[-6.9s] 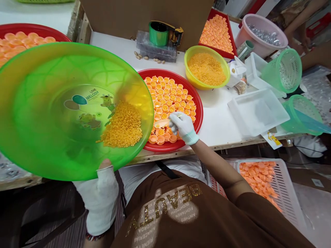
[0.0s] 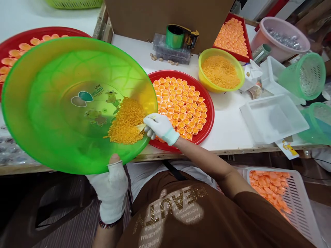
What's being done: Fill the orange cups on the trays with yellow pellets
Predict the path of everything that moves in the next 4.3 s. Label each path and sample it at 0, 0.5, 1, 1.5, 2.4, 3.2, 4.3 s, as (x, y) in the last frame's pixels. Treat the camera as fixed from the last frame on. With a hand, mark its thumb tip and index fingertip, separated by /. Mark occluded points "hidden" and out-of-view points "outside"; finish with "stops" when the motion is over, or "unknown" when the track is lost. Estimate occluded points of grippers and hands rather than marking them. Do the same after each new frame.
large green plastic basin: (80, 105) (78, 104) (78, 104) (78, 104) (75, 105) (72, 106) (71, 108)
small translucent plastic spoon: (141, 127) (166, 123) (157, 119) (147, 126) (140, 126) (168, 116) (156, 119)
right hand: (143, 120)/(144, 123) (171, 118)/(171, 121) (161, 113)/(162, 117) (153, 117)/(154, 120) (143, 120)/(144, 123) (175, 110)/(175, 113) (163, 109)/(165, 114)

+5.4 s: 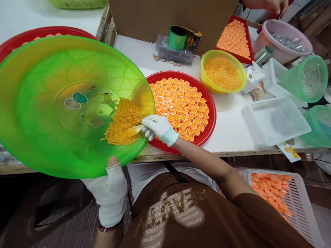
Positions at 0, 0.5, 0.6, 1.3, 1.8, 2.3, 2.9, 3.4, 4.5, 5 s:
large green plastic basin: (74, 107) (75, 108) (76, 107) (75, 108) (72, 109) (71, 109) (69, 110) (66, 110) (64, 110) (57, 114)
small translucent plastic spoon: (138, 129) (177, 110) (176, 110) (135, 126) (170, 109) (156, 112) (155, 116) (162, 110) (161, 119) hidden
left hand: (118, 158)/(91, 150) (115, 157)/(84, 147) (115, 157)/(81, 146) (117, 157)/(92, 151) (114, 157)/(85, 148) unknown
right hand: (141, 121)/(142, 124) (183, 104)/(182, 107) (182, 106)/(181, 109) (139, 120)/(139, 123) (176, 103)/(175, 106) (162, 107)/(161, 110) (160, 108)/(162, 112) (164, 112)/(164, 115) (166, 115)/(165, 119) (160, 116)/(162, 122)

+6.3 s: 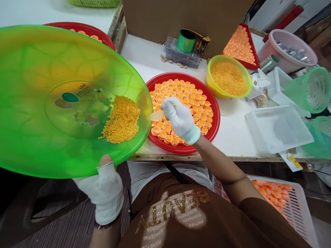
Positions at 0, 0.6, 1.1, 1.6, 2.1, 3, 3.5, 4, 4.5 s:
large green plastic basin: (67, 102) (78, 105) (77, 104) (77, 102) (77, 104) (67, 97) (71, 96) (66, 96) (79, 88)
small translucent plastic spoon: (157, 115) (137, 126) (164, 124) (160, 119) (136, 128) (148, 116) (145, 118) (161, 111) (138, 120)
left hand: (112, 156)/(80, 149) (117, 155)/(88, 150) (116, 154)/(87, 147) (117, 155)/(88, 146) (119, 155)/(90, 149) (118, 154)/(83, 146) (118, 151)/(87, 144) (114, 151)/(81, 144) (124, 148)/(93, 142)
right hand: (166, 102)/(161, 111) (142, 118)/(143, 122) (170, 116)/(171, 121) (168, 110)/(168, 115) (142, 119)/(142, 123) (151, 109)/(152, 115) (154, 108)/(154, 112) (164, 111)/(164, 115) (143, 111)/(144, 115)

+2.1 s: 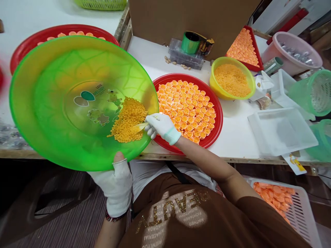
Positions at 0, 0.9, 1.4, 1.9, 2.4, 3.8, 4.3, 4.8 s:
large green plastic basin: (84, 103) (76, 96) (79, 95) (75, 95) (87, 88) (80, 90) (77, 99) (97, 81)
small translucent plastic spoon: (139, 127) (152, 115) (148, 117) (165, 111) (142, 120) (152, 111) (171, 105) (147, 117)
left hand: (123, 153)/(96, 147) (122, 152)/(89, 143) (123, 149)/(93, 142) (119, 149)/(87, 142) (128, 147)/(98, 140) (124, 146)/(90, 137) (118, 149)/(82, 140) (135, 143)/(98, 134)
right hand: (145, 119)/(145, 123) (155, 109)/(156, 115) (157, 108)/(157, 112) (168, 111)/(168, 115) (147, 110)/(148, 115) (161, 101)/(162, 107) (177, 99)/(177, 104) (151, 109)/(153, 115)

